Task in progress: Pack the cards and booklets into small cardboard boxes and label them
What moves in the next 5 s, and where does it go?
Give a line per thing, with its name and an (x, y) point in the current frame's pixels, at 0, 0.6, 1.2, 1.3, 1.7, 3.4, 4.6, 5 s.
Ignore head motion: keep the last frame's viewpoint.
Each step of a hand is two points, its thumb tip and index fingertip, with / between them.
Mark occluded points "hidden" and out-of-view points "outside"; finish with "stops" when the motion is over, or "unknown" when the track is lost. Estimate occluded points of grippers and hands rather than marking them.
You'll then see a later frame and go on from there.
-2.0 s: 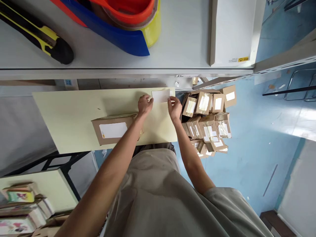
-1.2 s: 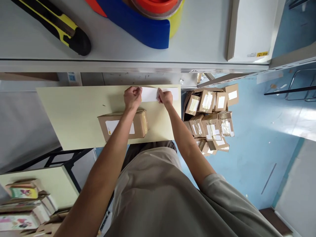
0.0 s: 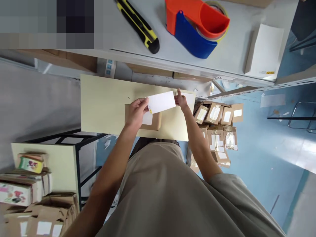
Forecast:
white label with yellow mark: (161, 102) (141, 120) (102, 120) (97, 120) (83, 118) (80, 125) (129, 124) (138, 127)
left hand: (150, 97)/(148, 102) (121, 130)/(125, 130) (88, 135)/(87, 136) (83, 135)/(83, 135) (66, 134)/(65, 134) unknown
right hand: (173, 89)/(172, 98) (150, 122)/(158, 128) (107, 123)/(124, 133) (100, 123)/(118, 133) (89, 117)/(107, 126) (75, 126)/(98, 128) (146, 123)/(151, 125) (153, 125)/(156, 126)

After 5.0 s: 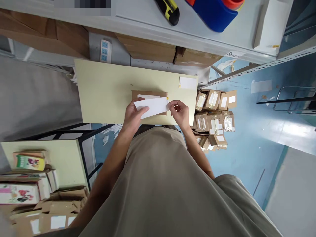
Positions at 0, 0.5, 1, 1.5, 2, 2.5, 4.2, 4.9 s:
white label with yellow mark: (152, 107) (149, 112) (145, 111) (149, 102) stops
left hand: (149, 107)/(143, 101) (143, 110)/(141, 110) (134, 107)/(133, 110) (138, 99)/(138, 100) (139, 99)/(139, 100) (139, 99)/(139, 100) (139, 106)/(136, 97) (139, 106)/(133, 101)
right hand: (167, 103)/(169, 106) (158, 119)/(159, 121) (156, 110)/(160, 114) (160, 103)/(160, 105) (161, 104)/(160, 105) (158, 105)/(159, 106) (139, 95)/(145, 97) (154, 106)/(155, 104)

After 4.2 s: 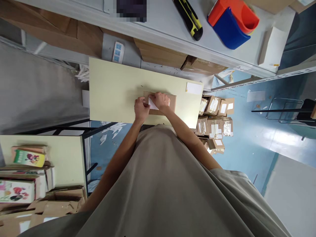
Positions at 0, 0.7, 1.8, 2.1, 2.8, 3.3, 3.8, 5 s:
small cardboard box: (160, 104) (159, 104) (165, 114) (172, 121) (218, 142) (231, 164) (232, 167) hidden
white label with yellow mark: (158, 103) (158, 103) (164, 115) (171, 121) (215, 141) (227, 162) hidden hidden
left hand: (148, 106)/(146, 98) (148, 107)/(143, 102) (151, 110)/(151, 108) (159, 114)/(159, 112) (209, 145)/(204, 142) (227, 170)/(223, 168) (231, 174)/(227, 173) (112, 174)/(116, 176)
right hand: (150, 96)/(154, 99) (163, 108)/(164, 106) (175, 125)/(175, 122) (181, 132)/(180, 127) (225, 143)/(221, 139) (234, 157)/(232, 158) (236, 153)/(234, 152) (137, 157)/(138, 149)

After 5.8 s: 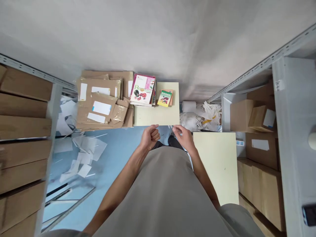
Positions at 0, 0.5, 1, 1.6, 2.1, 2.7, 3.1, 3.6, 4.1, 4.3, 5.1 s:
small green and yellow booklet: (164, 99) (164, 99) (164, 100) (182, 118) (202, 149) (236, 180) (239, 183) (242, 195) (239, 188) (246, 194) (242, 199)
left hand: (159, 125)/(149, 133) (152, 107)/(142, 115) (137, 95)/(128, 103) (172, 114)/(170, 118) (197, 148)/(192, 145) (240, 190)/(231, 179) (239, 200)/(234, 191) (246, 197)/(238, 187) (247, 201)/(238, 188) (247, 214)/(242, 202) (245, 204)/(240, 191)
right hand: (173, 129)/(171, 127) (166, 108)/(168, 110) (164, 106)/(165, 107) (180, 124)/(179, 129) (199, 163)/(192, 161) (236, 196)/(230, 190) (239, 190)/(234, 184) (255, 217)/(240, 205) (248, 205)/(242, 194) (249, 206)/(242, 193) (255, 220)/(246, 208)

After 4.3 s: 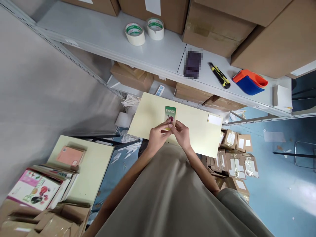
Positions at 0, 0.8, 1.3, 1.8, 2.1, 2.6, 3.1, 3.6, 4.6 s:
small green and yellow booklet: (170, 117) (169, 124) (164, 126) (163, 127) (163, 128) (163, 127) (165, 124) (145, 125) (152, 105)
left hand: (175, 129)/(174, 124) (162, 129)/(161, 125) (157, 129)/(149, 129) (156, 130)/(158, 127) (154, 128)/(156, 131) (161, 131)/(161, 131) (161, 127)/(160, 124) (150, 124)/(148, 121) (148, 115)/(152, 108)
right hand: (170, 124)/(168, 121) (175, 126)/(175, 124) (172, 127)/(171, 125) (171, 130)/(172, 127) (170, 129)/(173, 132) (165, 128)/(170, 126) (168, 124)/(170, 124) (149, 134)/(148, 136) (155, 109)/(157, 109)

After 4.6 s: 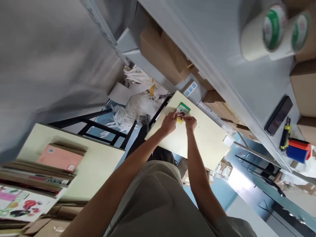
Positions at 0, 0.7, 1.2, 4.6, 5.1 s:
white foam wrapping sheet: (140, 105) (132, 102) (139, 104) (193, 147) (215, 164)
left hand: (174, 123)/(180, 114) (136, 121)/(137, 120) (145, 118)/(146, 117) (174, 151)/(165, 140) unknown
right hand: (183, 117)/(185, 119) (147, 107)/(147, 107) (150, 108)/(152, 107) (205, 163)/(211, 158) (224, 168)/(223, 165)

